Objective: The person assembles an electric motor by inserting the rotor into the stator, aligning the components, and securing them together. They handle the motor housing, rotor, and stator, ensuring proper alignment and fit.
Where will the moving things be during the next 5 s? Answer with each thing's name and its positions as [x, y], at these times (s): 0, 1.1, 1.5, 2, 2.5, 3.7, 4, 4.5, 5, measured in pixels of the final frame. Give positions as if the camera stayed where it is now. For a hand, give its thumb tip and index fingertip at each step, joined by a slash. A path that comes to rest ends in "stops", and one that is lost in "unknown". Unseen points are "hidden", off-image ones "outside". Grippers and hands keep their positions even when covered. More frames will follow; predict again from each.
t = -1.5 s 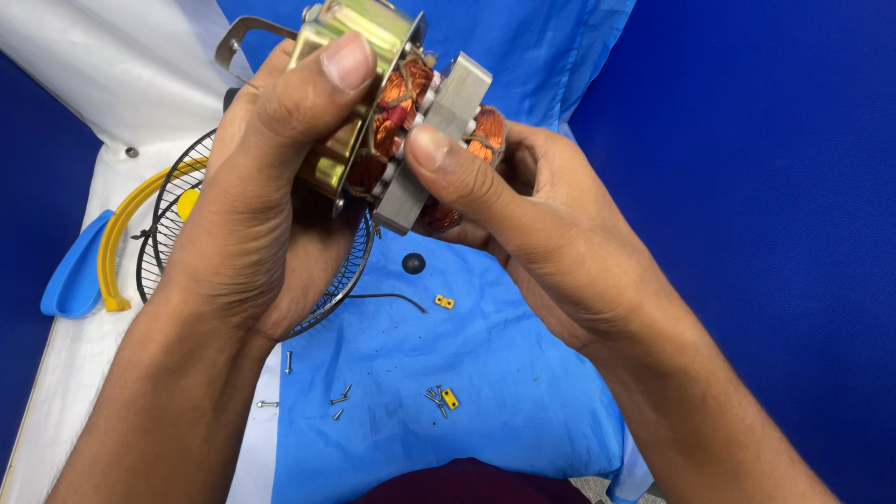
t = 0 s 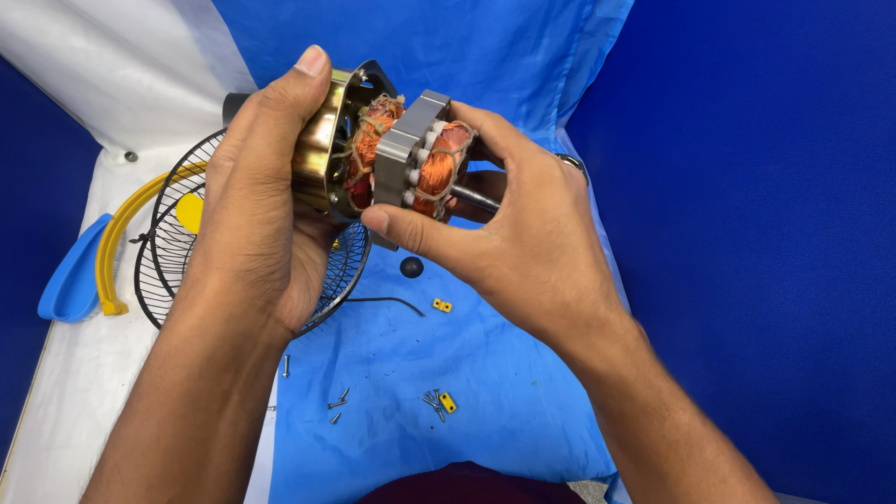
brass motor end housing with bracket: hidden [436, 255] [437, 300] [421, 299] stops
stator with copper windings: [412, 157] [539, 148] [498, 181] [501, 169] [485, 162] [513, 190] [519, 206] [546, 154] [516, 212]
silver rotor with shaft: [469, 197] [516, 103] [471, 140] [471, 133] [453, 128] [304, 94] [348, 122] [373, 125] [348, 154]
left hand: [300, 53]/[338, 80] [471, 274]/[435, 229] [460, 323]/[436, 284] [379, 171]/[389, 162] [433, 100]/[456, 105] [221, 44]/[265, 60] [288, 83]/[326, 93] [320, 98]/[343, 96] [306, 138]/[328, 135]
right hand: [373, 229]/[428, 113] [631, 89]/[500, 122] [568, 146]/[470, 159] [558, 145]/[473, 152] [533, 124]/[464, 144] [557, 158]/[492, 181] [594, 138]/[483, 173] [644, 68]/[513, 119] [601, 146]/[488, 179]

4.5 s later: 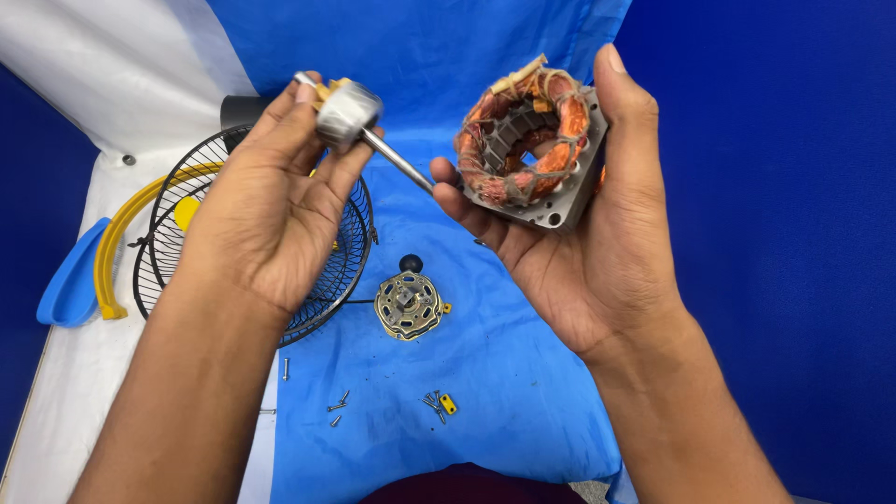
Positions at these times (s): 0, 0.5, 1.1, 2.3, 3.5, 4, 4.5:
stator with copper windings: [532, 147] [502, 207] [518, 220] [512, 252] [512, 278] [476, 199] [475, 211]
silver rotor with shaft: [351, 116] [327, 146] [350, 170] [396, 208] [368, 178] [407, 182] [427, 189]
left hand: [294, 87]/[319, 85] [281, 129]/[305, 126] [310, 155]/[331, 150] [359, 192]/[375, 192] [322, 159]/[333, 154] [364, 167]/[370, 157] [396, 175]/[400, 172]
right hand: [634, 58]/[498, 110] [588, 138]/[473, 173] [575, 188]/[488, 175] [525, 245]/[492, 218] [551, 239]/[492, 246] [515, 167]/[471, 173] [481, 203]/[464, 196]

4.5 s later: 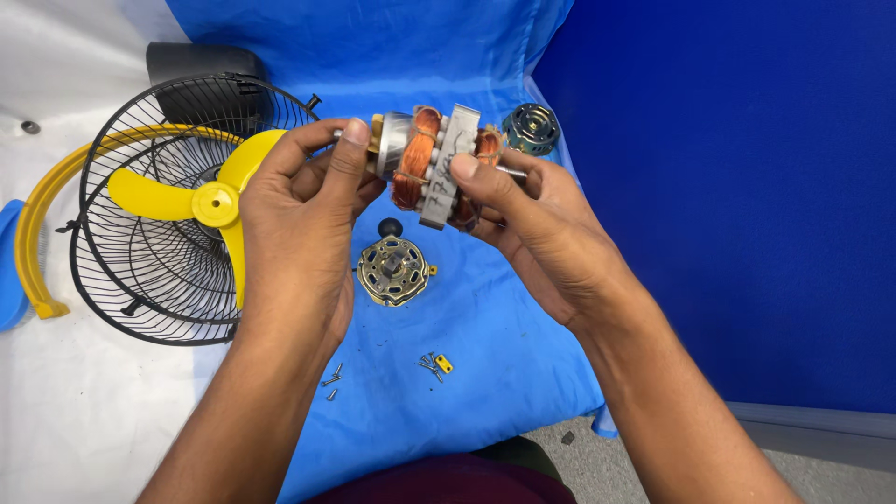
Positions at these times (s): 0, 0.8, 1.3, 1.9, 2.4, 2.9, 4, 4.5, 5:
brass motor end housing with bracket: [392, 270] [392, 270] [387, 267] [398, 272] [311, 96] [327, 98] [328, 84] [293, 109] [267, 141]
stator with copper windings: [448, 167] [440, 161] [499, 183] [527, 181] [455, 145] [430, 100] [399, 96] [362, 123] [329, 146]
silver rotor with shaft: [393, 146] [377, 145] [472, 158] [502, 154] [406, 134] [366, 97] [471, 114] [471, 129] [357, 148]
left hand: [358, 131]/[363, 129] [383, 140]/[384, 126] [424, 286]/[382, 239] [400, 256]/[383, 239] [274, 103]/[307, 82] [217, 12]/[349, 39] [288, 6]/[340, 6] [267, 36]/[369, 54] [238, 81]/[313, 95]
right hand: [455, 154]/[434, 152] [472, 144]/[432, 181] [546, 159]/[489, 187] [576, 156]/[514, 186] [473, 132]/[459, 157] [437, 92]/[438, 102] [395, 101]/[444, 51] [400, 111]/[427, 63] [415, 148]/[451, 189]

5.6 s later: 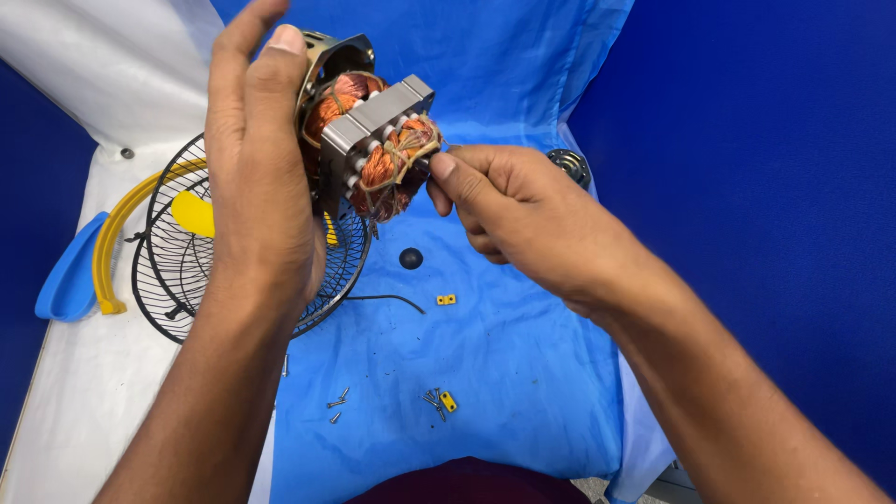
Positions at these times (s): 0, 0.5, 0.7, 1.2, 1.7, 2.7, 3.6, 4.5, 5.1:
brass motor end housing with bracket: [322, 91] [315, 90] [333, 49] [367, 36] [308, 127] [336, 111] [393, 145] [398, 119] [423, 239]
stator with copper windings: [375, 136] [384, 142] [405, 138] [444, 177] [368, 178] [445, 135] [435, 157] [454, 159] [465, 253]
silver rotor with shaft: [417, 168] [336, 105] [360, 87] [395, 85] [317, 138] [366, 120] [496, 190] hidden hidden
left hand: [279, 29]/outside [291, 19]/[345, 52] [323, 5]/[376, 38] outside [250, 82]/[354, 99] [281, 45]/[353, 62] [368, 109]/[415, 111] [404, 158]/[420, 96] [421, 277]/[415, 224]
right hand: [441, 160]/[450, 221] [440, 168]/[438, 216] [457, 175]/[452, 225] [470, 186]/[488, 227] [450, 131]/[419, 180] [412, 166]/[465, 77] [453, 144]/[426, 168] [462, 177]/[462, 96] [463, 282]/[472, 215]

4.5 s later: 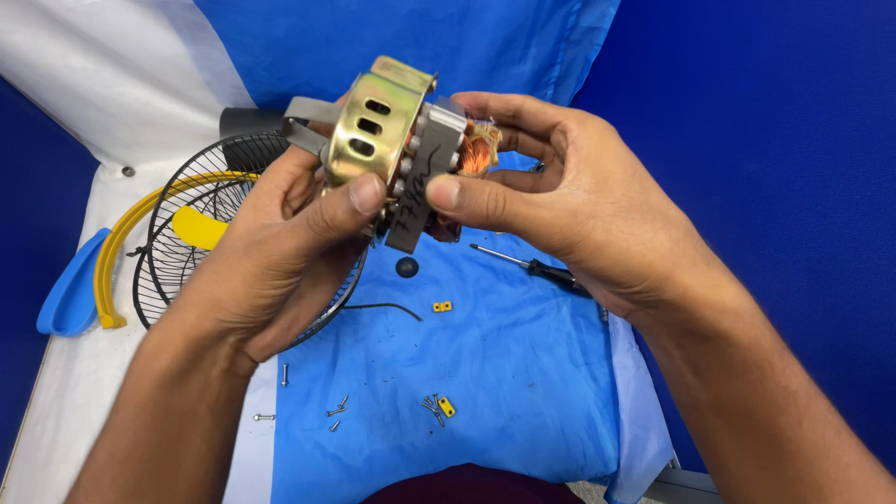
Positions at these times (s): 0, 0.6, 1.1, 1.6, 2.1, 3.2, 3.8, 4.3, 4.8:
brass motor end housing with bracket: [375, 133] [411, 248] [412, 249] [425, 193] [463, 73] [439, 83] [413, 73] [453, 117] [433, 94]
stator with copper windings: [434, 171] [454, 261] [464, 259] [486, 200] [532, 126] [498, 134] [519, 137] [535, 142] [515, 121]
silver rotor with shaft: hidden hidden [515, 271] [546, 225] [589, 194] hidden hidden hidden hidden
left hand: [377, 174]/[399, 108] [409, 287]/[404, 232] [411, 288]/[409, 170] [438, 268]/[437, 115] [451, 87]/outside outside/[468, 22] [525, 9]/[466, 30] [465, 29]/[482, 71] outside/[456, 44]
right hand: [439, 190]/[441, 106] [451, 291]/[461, 221] [457, 309]/[463, 202] [483, 259]/[474, 154] [529, 111]/[492, 80] [477, 148]/[491, 70] [511, 160]/[516, 45] [568, 205]/[537, 75] [484, 134]/[514, 52]

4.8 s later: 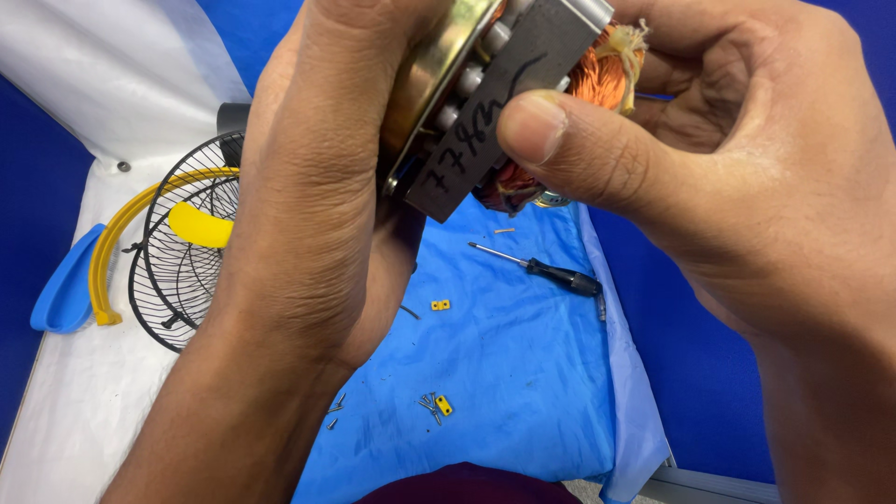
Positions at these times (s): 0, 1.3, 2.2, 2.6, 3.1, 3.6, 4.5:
brass motor end housing with bracket: [431, 77] [438, 61] [446, 40] [433, 36] [417, 21] [374, 85] [406, 190]
stator with copper windings: [515, 105] [516, 97] [518, 85] [506, 83] [490, 77] [488, 92] [455, 207]
silver rotor with shaft: hidden hidden [613, 182] [617, 189] [591, 179] [566, 169] hidden
left hand: outside/[455, 28] outside/[475, 51] outside/[487, 43] outside/[491, 46] [325, 5]/[428, 49] outside/[401, 6] [434, 186]/[434, 166]
right hand: [484, 113]/[513, 37] [506, 90]/[506, 52] [592, 56]/[506, 69] [515, 27]/[481, 55] [476, 57]/[486, 18] [439, 190]/outside [469, 214]/[465, 172]

